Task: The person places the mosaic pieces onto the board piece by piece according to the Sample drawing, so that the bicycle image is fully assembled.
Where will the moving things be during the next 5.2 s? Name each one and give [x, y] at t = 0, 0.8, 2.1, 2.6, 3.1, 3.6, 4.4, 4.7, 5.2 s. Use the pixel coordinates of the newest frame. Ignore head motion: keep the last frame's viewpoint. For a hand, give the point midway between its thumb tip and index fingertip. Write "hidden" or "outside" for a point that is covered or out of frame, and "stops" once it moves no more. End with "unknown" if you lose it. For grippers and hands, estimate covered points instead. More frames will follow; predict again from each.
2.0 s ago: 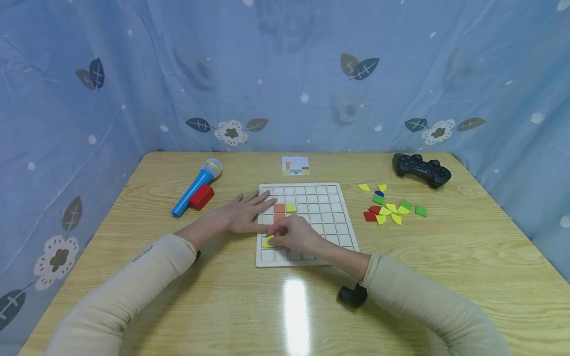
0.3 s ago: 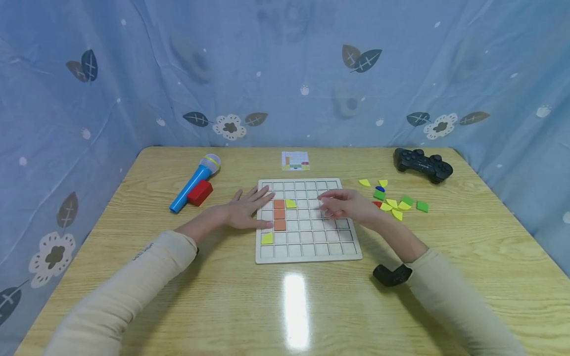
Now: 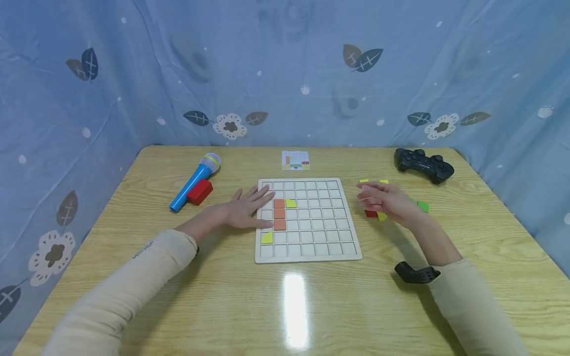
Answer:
yellow quarter-circle tile: [398, 215] [398, 215] [398, 216] [400, 198] [365, 191] [324, 216] [280, 249] [272, 251] [268, 250]
right hand: [363, 187] [404, 196] [395, 212] [397, 200] [362, 192] [324, 214] [281, 251] [272, 254] [267, 244]

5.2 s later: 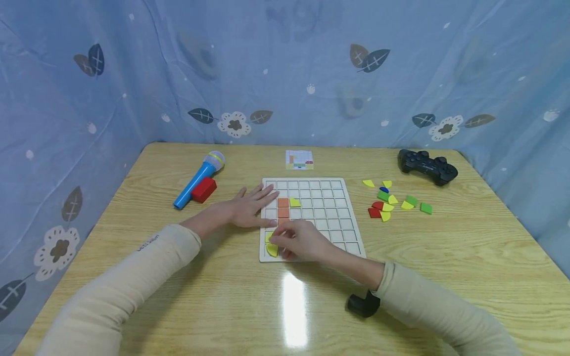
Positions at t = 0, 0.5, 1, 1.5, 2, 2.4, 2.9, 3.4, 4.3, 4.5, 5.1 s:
yellow quarter-circle tile: [386, 216] [386, 216] [386, 216] [386, 216] [386, 216] [386, 216] [386, 216] [383, 212] [375, 204] [361, 208] [319, 223]
right hand: [272, 243] [268, 244] [272, 242] [317, 220] [368, 207] [398, 204] [390, 209] [384, 210] [375, 205] [363, 209] [321, 224]

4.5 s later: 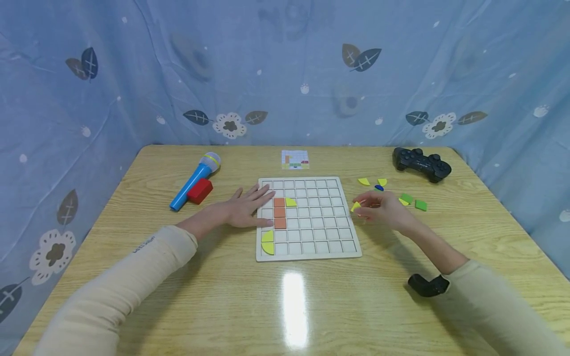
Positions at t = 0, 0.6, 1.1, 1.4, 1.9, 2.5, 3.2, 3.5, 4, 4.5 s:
yellow quarter-circle tile: [355, 207] [315, 222] [293, 230] [285, 234] [282, 236] stops
right hand: [357, 207] [317, 223] [295, 231] [287, 235] [282, 234] [280, 229] [323, 204] [351, 183] [372, 175] [366, 179]

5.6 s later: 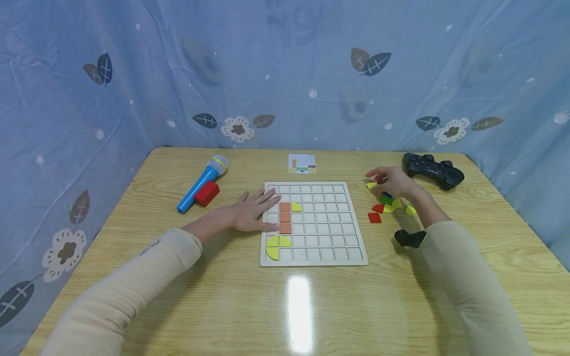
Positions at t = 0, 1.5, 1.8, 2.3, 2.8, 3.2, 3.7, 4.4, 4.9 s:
yellow quarter-circle tile: [371, 185] [315, 231] [306, 244] [291, 251] [288, 253] stops
right hand: [372, 184] [320, 230] [310, 239] [295, 248] [289, 249] [286, 248] [288, 247] [337, 221] [393, 200]

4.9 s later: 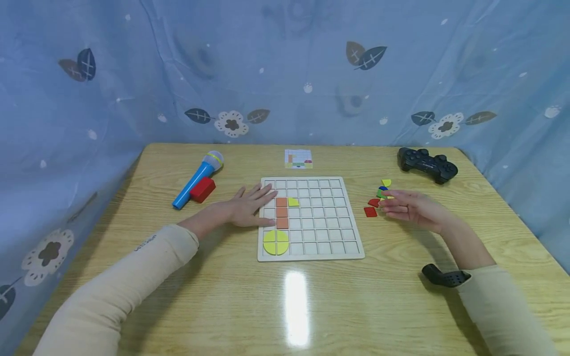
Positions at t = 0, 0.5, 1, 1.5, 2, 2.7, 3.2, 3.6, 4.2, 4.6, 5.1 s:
green square tile: [425, 207] [425, 207] [425, 207] [425, 207] [427, 207] [404, 199] [364, 210] [338, 219] [301, 232] [296, 235] [295, 235]
right hand: [389, 195] [436, 187] [435, 195] [426, 201] [424, 202] [408, 195] [368, 208] [343, 217] [305, 231] [299, 235] [297, 233]

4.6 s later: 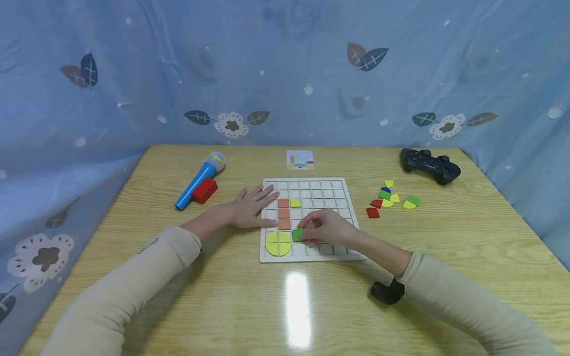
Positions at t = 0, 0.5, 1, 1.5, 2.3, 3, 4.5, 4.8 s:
green square tile: [413, 200] [413, 200] [413, 200] [413, 200] [413, 200] [414, 199] [358, 215] [341, 223]
right hand: [301, 235] [299, 233] [307, 224] [376, 195] [424, 196] [414, 194] [362, 212] [345, 220]

